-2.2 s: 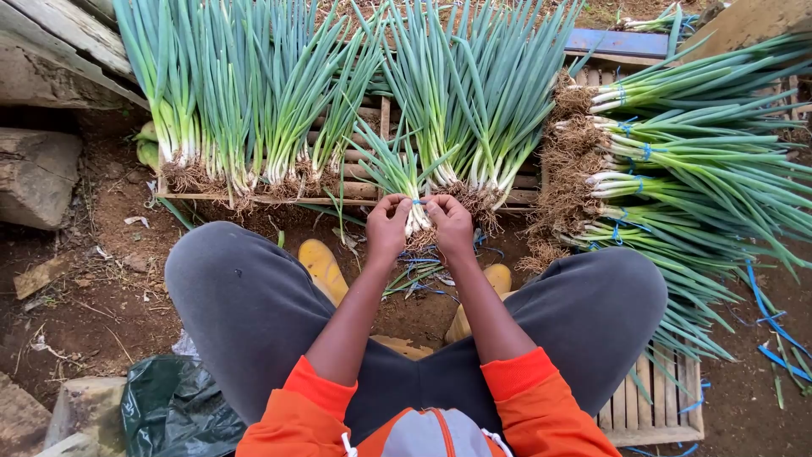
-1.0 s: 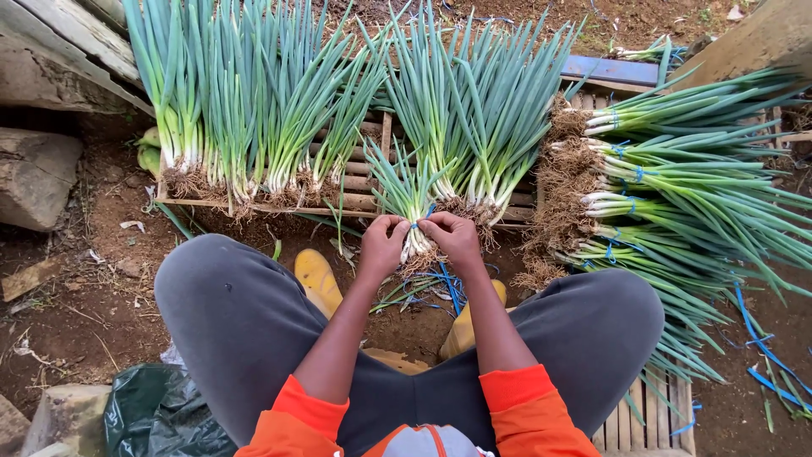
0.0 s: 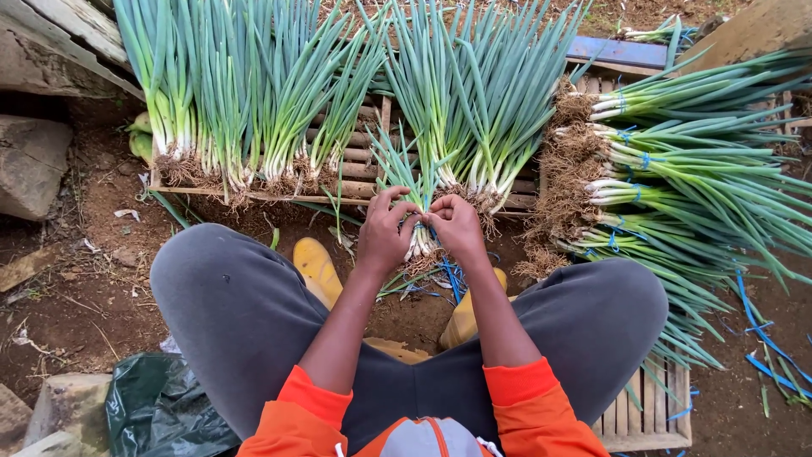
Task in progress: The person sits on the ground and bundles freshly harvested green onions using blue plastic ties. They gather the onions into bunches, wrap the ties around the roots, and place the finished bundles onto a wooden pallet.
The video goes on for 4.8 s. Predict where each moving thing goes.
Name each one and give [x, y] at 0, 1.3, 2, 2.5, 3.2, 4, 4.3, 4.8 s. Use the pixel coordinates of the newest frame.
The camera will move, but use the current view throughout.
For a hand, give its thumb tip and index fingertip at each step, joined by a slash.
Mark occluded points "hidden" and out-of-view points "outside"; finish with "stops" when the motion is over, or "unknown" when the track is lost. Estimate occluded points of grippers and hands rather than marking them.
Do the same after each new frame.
right hand: [426, 215]/[430, 207] [427, 229]/[423, 224] [421, 223]/[421, 210] [424, 222]/[421, 213] [428, 217]/[427, 216] [431, 211]/[432, 214] [432, 213]/[431, 213] [433, 224]/[442, 215]

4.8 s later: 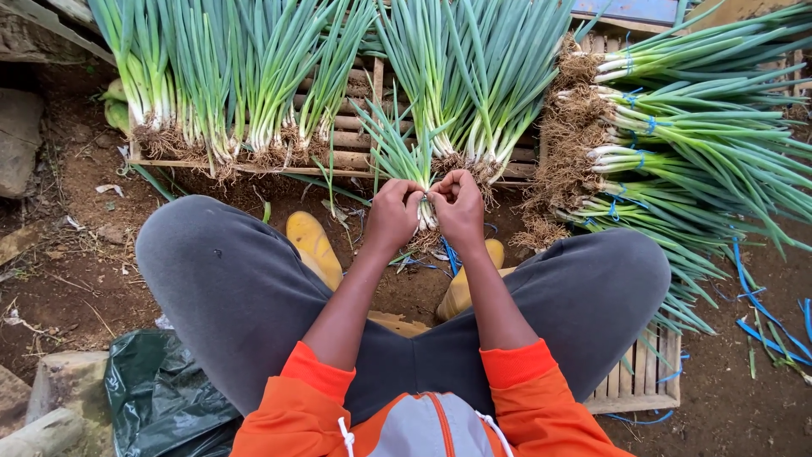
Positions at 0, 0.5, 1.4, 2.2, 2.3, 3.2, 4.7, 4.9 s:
tied bunch of green onions: [412, 170] [410, 172] [410, 172] [412, 170] [412, 170] [414, 160] [607, 164] [594, 160]
blue plastic tie: [425, 199] [424, 199] [422, 199] [421, 197] [419, 196] [418, 199] [531, 183] [501, 170]
left hand: [418, 193]/[420, 193] [418, 198]/[420, 197] [416, 200]/[419, 197] [412, 194]/[415, 192] [410, 194]/[415, 193] [432, 204]/[399, 181] [490, 180]/[487, 179] [447, 170]/[450, 170]
right hand: [430, 195]/[440, 184] [428, 194]/[436, 192] [427, 201]/[429, 200] [430, 207]/[428, 208] [430, 208]/[429, 209] [437, 195]/[429, 193] [763, 88]/[746, 122] [791, 95]/[771, 129]

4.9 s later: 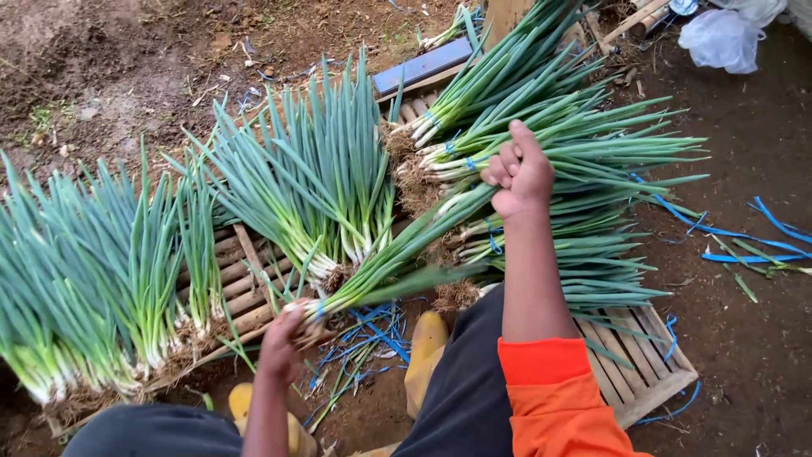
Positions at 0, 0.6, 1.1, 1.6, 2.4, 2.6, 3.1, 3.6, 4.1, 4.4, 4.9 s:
tied bunch of green onions: [406, 248] [433, 60] [470, 95] [465, 99] stops
blue plastic tie: [320, 310] [390, 109] [428, 118] stops
left hand: [303, 311]/[315, 303] [373, 109]/[384, 117] [429, 147]/[417, 152] [374, 199]/[375, 199] [315, 358]/[311, 356] [334, 348]/[325, 340] [332, 342]/[330, 337] [315, 353]/[322, 350] [307, 350]/[309, 344] [291, 339]/[283, 336] [295, 334]/[281, 327]
right hand: [514, 125]/[519, 157] [587, 134]/[575, 144] [550, 116]/[541, 121] [531, 111]/[523, 115] [424, 152]/[424, 160] [405, 200]/[405, 203] [391, 211]/[388, 217] [380, 221]/[382, 227] [386, 228]/[387, 229] [395, 227]/[396, 227] [394, 226]/[397, 226]

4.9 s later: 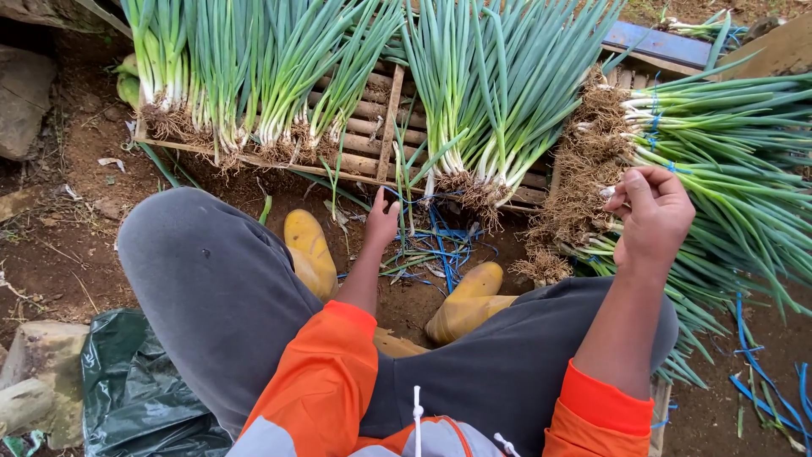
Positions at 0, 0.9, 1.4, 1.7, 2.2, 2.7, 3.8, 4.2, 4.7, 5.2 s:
thin green onion stalk: [401, 188] [401, 188] [401, 188] [399, 188] [396, 173] [446, 244] [407, 259] [312, 297] [437, 70] outside
left hand: [396, 202]/[380, 187] [386, 297]/[383, 292] [417, 219]/[395, 202] [421, 218]/[402, 209] [410, 211]/[417, 207] [442, 249]/[452, 243] [406, 223]/[407, 219] [355, 172]/[351, 157] [257, 68]/[258, 57] [252, 57]/[249, 45]
right hand: [629, 173]/[632, 175] [625, 169]/[627, 171] [621, 169]/[622, 168] [611, 168]/[612, 165] [514, 179]/[513, 172] [446, 186]/[442, 183] [424, 203]/[415, 191] [402, 234]/[395, 228] [500, 108]/[494, 112] [487, 39]/[512, 23]

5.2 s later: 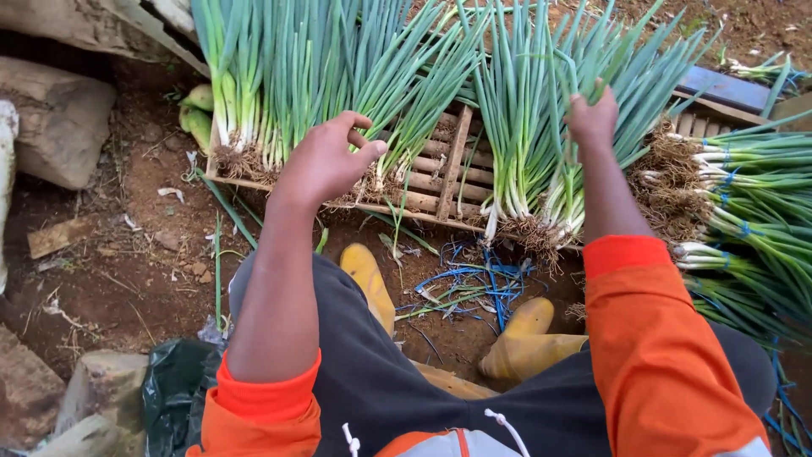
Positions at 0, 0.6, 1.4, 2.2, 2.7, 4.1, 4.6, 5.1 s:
untied bunch of green onions: [422, 112] [422, 112] [408, 120] [456, 129] [483, 104] [380, 49] [451, 91] [488, 132]
single green onion: hidden hidden [496, 210] [496, 210] hidden [498, 203] [568, 122] hidden
left hand: [383, 146]/[369, 124] [373, 127]/[364, 108] [376, 123]/[366, 103] [412, 157]/[389, 167] [476, 172]/[459, 148] [400, 98]/[396, 79] [468, 155]/[430, 131] [486, 186]/[459, 168]
right hand: [575, 98]/[599, 81] [436, 163]/[443, 146] [370, 173]/[393, 167] [432, 187]/[431, 179] [448, 185]/[439, 180] [481, 230]/[480, 235] [521, 170]/[515, 137] [479, 217]/[485, 184]

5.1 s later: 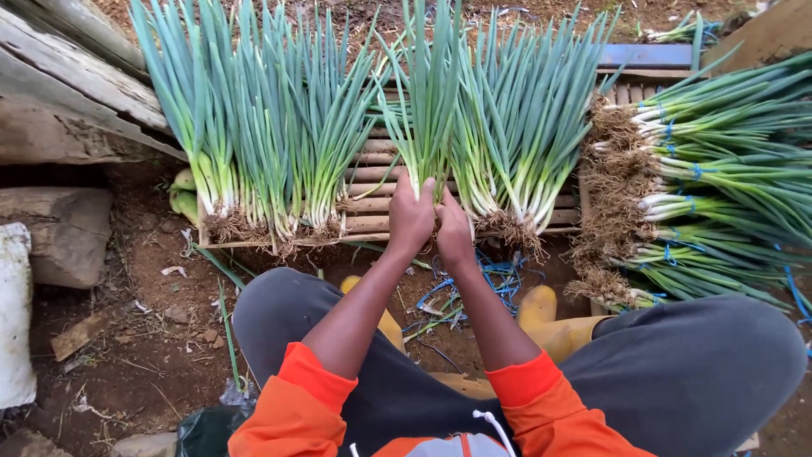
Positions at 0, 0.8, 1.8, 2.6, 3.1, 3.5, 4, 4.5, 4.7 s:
untied bunch of green onions: [425, 140] [440, 155] [427, 152] [430, 147] [429, 146] [434, 146] [443, 160] [443, 170] [443, 172]
left hand: [429, 183]/[407, 176] [434, 191]/[408, 167] [440, 196]/[401, 170] [443, 191]/[407, 174] [444, 182]/[415, 172] [435, 179]/[408, 174] [443, 201]/[420, 190] [452, 215]/[433, 211] [456, 220]/[436, 218]
right hand: [440, 215]/[440, 186] [457, 220]/[464, 204] [452, 216]/[446, 202] [457, 204]/[452, 199] [450, 208]/[448, 201] [458, 208]/[457, 199] [467, 205]/[465, 189] [458, 215]/[460, 196] [460, 215]/[462, 195]

